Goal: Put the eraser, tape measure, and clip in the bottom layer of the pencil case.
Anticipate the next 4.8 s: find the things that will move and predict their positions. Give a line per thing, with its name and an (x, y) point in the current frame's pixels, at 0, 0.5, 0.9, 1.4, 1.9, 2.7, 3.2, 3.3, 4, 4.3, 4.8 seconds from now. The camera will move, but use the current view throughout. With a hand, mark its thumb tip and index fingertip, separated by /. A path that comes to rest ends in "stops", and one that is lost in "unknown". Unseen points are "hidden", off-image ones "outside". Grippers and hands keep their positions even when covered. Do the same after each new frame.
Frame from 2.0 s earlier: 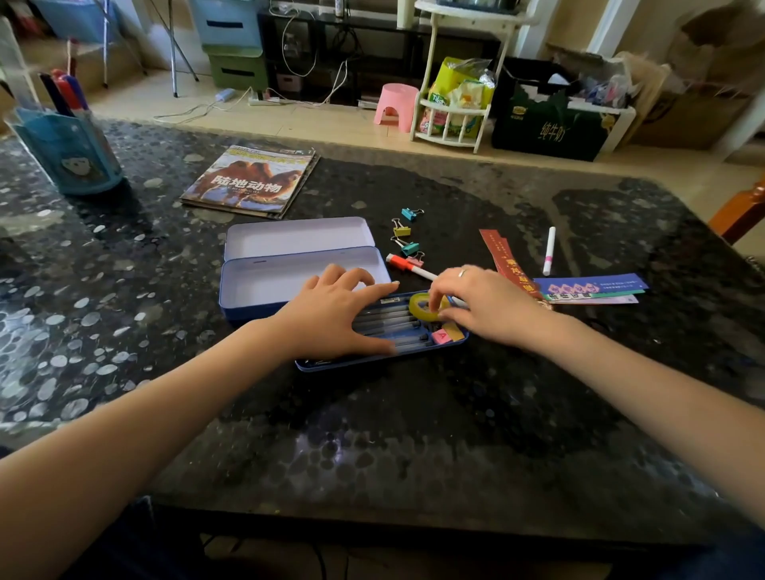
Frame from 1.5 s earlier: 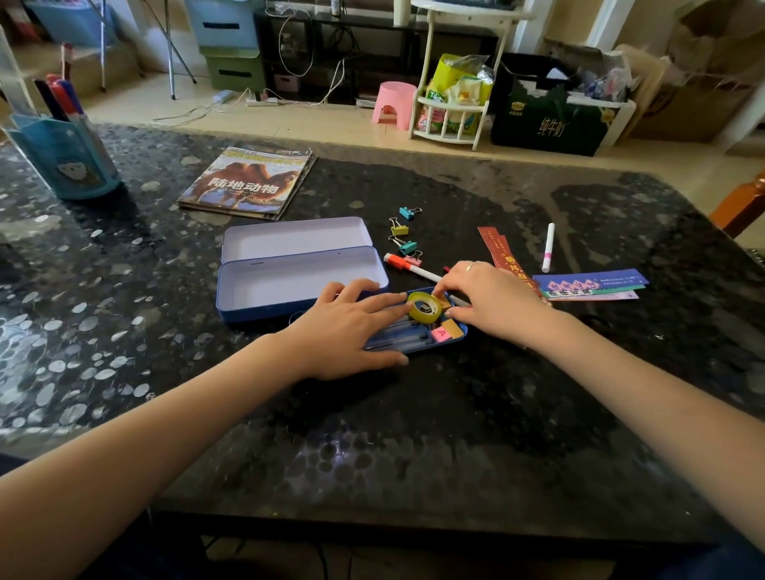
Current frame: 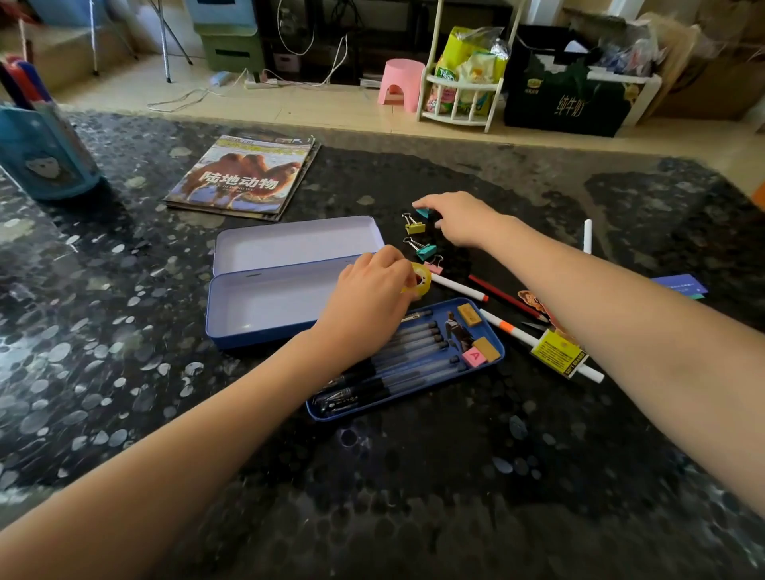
yellow tape roll: (418, 280) (418, 289) (418, 291) (459, 313) (464, 321) (482, 334) (485, 334) (486, 336) (498, 339) (490, 337) (502, 348)
blue binder clip: (423, 212) (452, 239) (456, 241) stops
pink binder clip: (434, 267) (434, 267) (433, 269) (455, 270) stops
tan eraser: (469, 315) (469, 315) (469, 315) (469, 315) (471, 314) (487, 341) stops
left hand: (418, 283)/(413, 275) (415, 287)/(411, 278) (418, 287)/(413, 278) (447, 305)/(441, 296) (445, 310)/(441, 303) (458, 331)/(456, 319) (462, 329)/(472, 318) (461, 326)/(470, 316) (470, 336)/(467, 335) (448, 343)/(456, 328) (460, 359)/(470, 329)
right hand: (444, 222)/(413, 201) (442, 245)/(442, 236) (426, 266)/(437, 263) (460, 303)/(452, 295) (467, 317)/(460, 300) (492, 348)/(472, 331) (493, 349)/(475, 329) (487, 350)/(473, 328) (492, 350)/(474, 335) (495, 330)/(455, 320) (489, 339)/(468, 328)

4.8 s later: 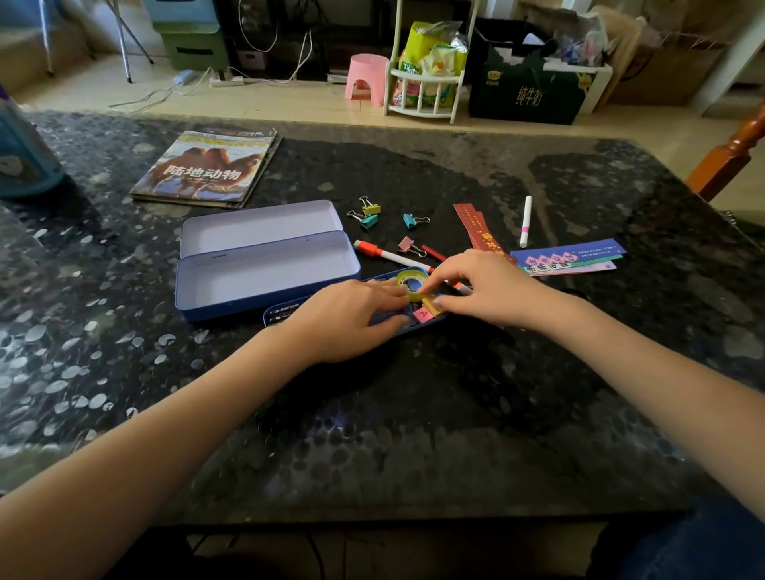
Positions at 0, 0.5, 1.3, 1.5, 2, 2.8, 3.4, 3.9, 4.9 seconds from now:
tan eraser: (433, 307) (433, 307) (433, 307) (433, 307) (433, 307) (433, 307) (437, 323) (434, 322) (442, 332)
tan eraser: (433, 301) (435, 298) (424, 289) (425, 297) (433, 299) (428, 309) (424, 323) (425, 324) (429, 334)
left hand: (405, 317)/(416, 292) (415, 327)/(427, 308) (423, 322)/(429, 314) (417, 313)/(421, 313) (425, 321)/(432, 308) (408, 295)/(406, 285) (397, 295)/(403, 290) (403, 314)/(421, 319) (414, 292)/(425, 283)
right hand: (433, 299)/(414, 292) (434, 305)/(422, 287) (427, 292)/(411, 277) (428, 301)/(412, 285) (433, 305)/(424, 284) (425, 316)/(416, 295) (457, 305)/(415, 322) (433, 322)/(426, 309) (449, 279)/(419, 275)

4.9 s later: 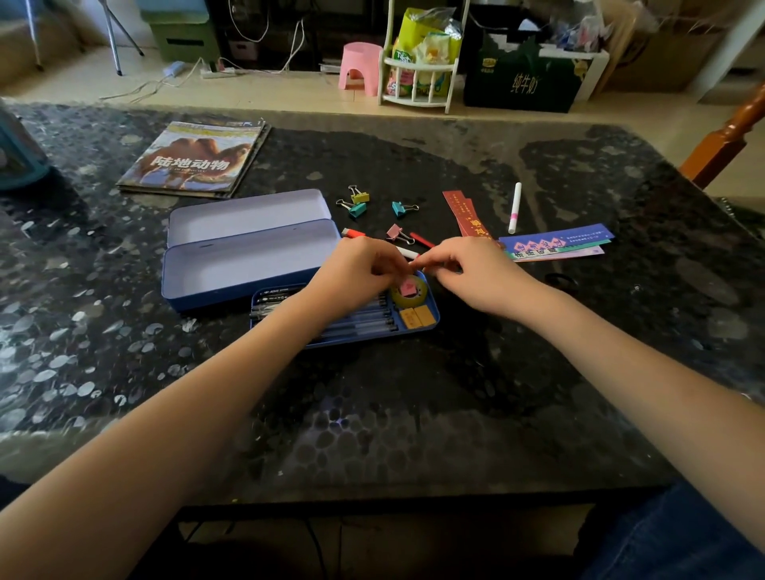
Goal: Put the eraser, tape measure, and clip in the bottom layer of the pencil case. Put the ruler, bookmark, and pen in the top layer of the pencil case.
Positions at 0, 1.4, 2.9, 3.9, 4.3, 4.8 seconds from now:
blue hinged tin pencil case: (251, 248) (251, 248) (249, 249) (263, 261) (267, 272) (267, 272)
blue inner tray with black pens: (347, 312) (349, 315) (421, 308) (432, 322) stops
pink eraser: (408, 288) (416, 296) (503, 317) stops
red bookmark with white characters: (459, 214) (459, 214) (459, 214) (398, 204) (275, 249) (255, 280)
red bookmark with yellow characters: (475, 222) (475, 222) (475, 222) (400, 206) (259, 256) (214, 222)
left hand: (401, 278)/(411, 269) (401, 320)/(413, 310) (257, 282)/(270, 278) (282, 311)/(291, 306) (270, 254)/(273, 282) (193, 230)/(190, 233)
right hand: (435, 264)/(406, 261) (418, 278)/(410, 274) (460, 338)/(474, 275) (456, 208)/(445, 207) (336, 229)/(344, 234) (335, 253)/(285, 241)

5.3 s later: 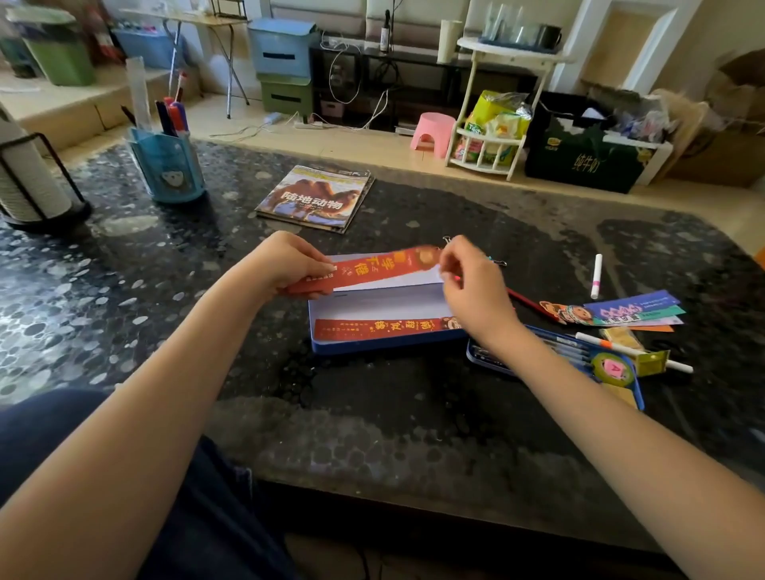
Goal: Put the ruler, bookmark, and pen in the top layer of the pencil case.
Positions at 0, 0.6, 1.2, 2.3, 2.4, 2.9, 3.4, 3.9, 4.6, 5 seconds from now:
red bookmark with yellow characters: (367, 268) (390, 284) (399, 329) (404, 323) (410, 326) stops
green bookmark: (654, 315) (654, 315) (654, 315) (654, 315) (654, 315) (625, 304) (593, 292) (557, 279) (455, 237) (406, 264)
pale pink bookmark: (653, 322) (653, 322) (653, 322) (653, 322) (653, 322) (620, 308) (587, 294) (551, 279) (433, 234) (379, 277)
orange bookmark: (648, 329) (648, 329) (648, 329) (648, 329) (648, 329) (648, 329) (578, 315) (555, 277) (437, 202) (406, 199)
blue bookmark: (622, 309) (622, 309) (622, 309) (622, 309) (622, 309) (622, 309) (642, 318) (676, 354) stops
left hand: (336, 272)/(333, 270) (366, 276)/(361, 277) (394, 338)/(380, 318) (366, 344)/(365, 334) (371, 346)/(369, 338) (399, 319)/(389, 319) (396, 321)/(394, 322) (409, 313)/(408, 314) (424, 238)/(400, 230) (399, 219)/(411, 231)
right hand: (448, 273)/(441, 267) (444, 270)/(449, 252) (429, 316)/(437, 311) (432, 323)/(434, 314) (440, 328)/(440, 320) (571, 316)/(556, 293) (561, 327)/(561, 306) (531, 281)/(525, 277) (437, 168)/(432, 160) (418, 163)/(416, 154)

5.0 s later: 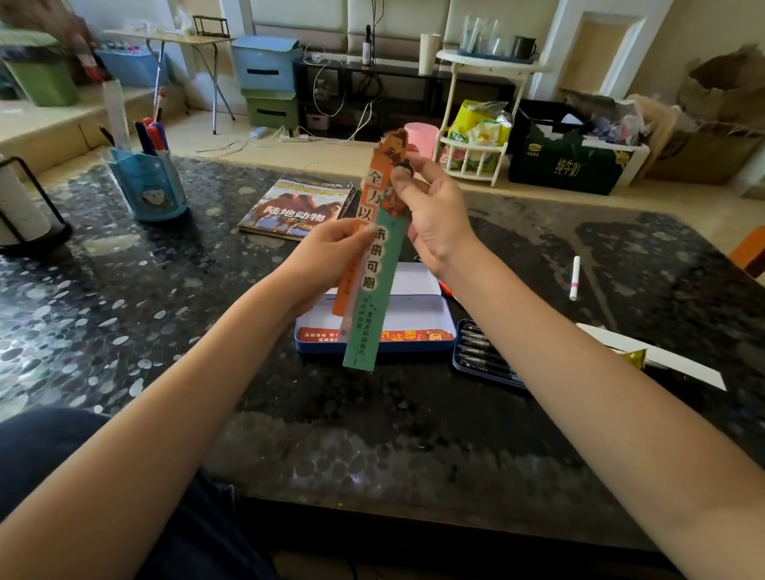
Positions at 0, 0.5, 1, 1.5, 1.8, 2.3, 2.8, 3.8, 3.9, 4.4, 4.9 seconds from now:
green bookmark: (377, 275) (343, 292) (379, 322) (364, 334) (382, 337) (382, 337) (382, 337) hidden hidden hidden hidden
pale pink bookmark: (357, 287) (354, 268) (299, 254) (320, 260) (339, 295) (360, 303) (375, 324) (374, 334) (374, 334) hidden hidden
orange bookmark: (369, 213) (359, 224) (302, 192) (335, 212) (368, 247) (377, 265) (292, 223) (371, 307) (382, 294) (368, 336) (400, 337)
left hand: (376, 230)/(388, 241) (372, 262)/(364, 258) (322, 220)/(317, 215) (345, 242)/(340, 242) (368, 285)/(360, 282) (376, 284)/(368, 297) (287, 211)/(291, 207) (376, 296)/(376, 300) (366, 302)/(371, 293) (313, 334)/(323, 329) (315, 318)/(332, 318)
right hand: (392, 175)/(389, 166) (404, 249)/(410, 255) (447, 295)/(448, 288) (420, 331)/(428, 322) (410, 259)/(423, 246) (419, 272)/(425, 250) (433, 305)/(424, 303) (414, 278)/(408, 274) (435, 272)/(427, 268) (410, 327)/(408, 323) (472, 300)/(469, 297)

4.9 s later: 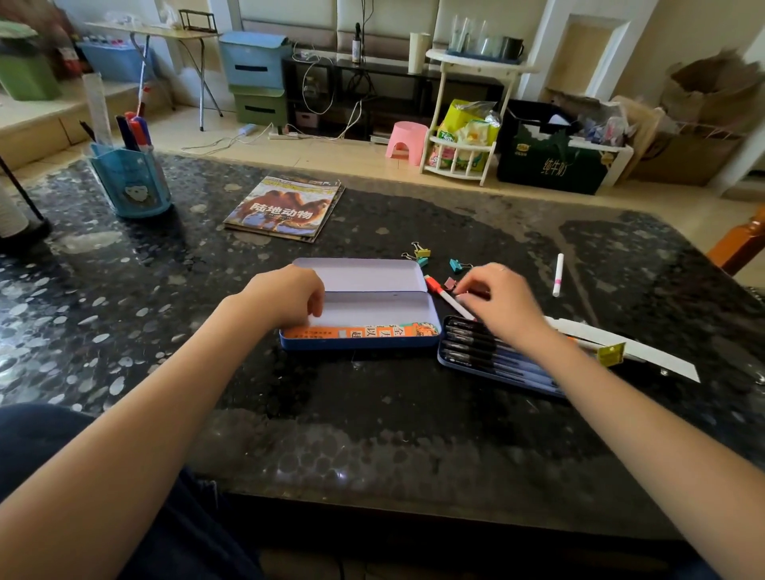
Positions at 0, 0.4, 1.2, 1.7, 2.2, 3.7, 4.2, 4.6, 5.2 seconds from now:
blue bookmark: (622, 346) (633, 345) (410, 322) (406, 318) (369, 322) (359, 335) stops
white marker with red cap: (448, 298) (448, 298) (448, 298) (448, 298) hidden (448, 296) (377, 309) (349, 317) (334, 321)
left hand: (302, 314)/(319, 315) (382, 320)/(395, 323) (412, 348)/(394, 319) (413, 336)/(407, 301) (339, 321)/(359, 304) (316, 337)/(322, 321) (302, 337)/(317, 324) (310, 317)/(319, 308) (306, 323)/(314, 317)
right hand: (458, 297)/(454, 294) (546, 325)/(542, 320) (460, 340)/(442, 333) (455, 325)/(434, 312) (413, 311)/(411, 304) (461, 305)/(463, 308) (404, 305)/(401, 305) (377, 313)/(368, 313) (364, 316)/(344, 315)

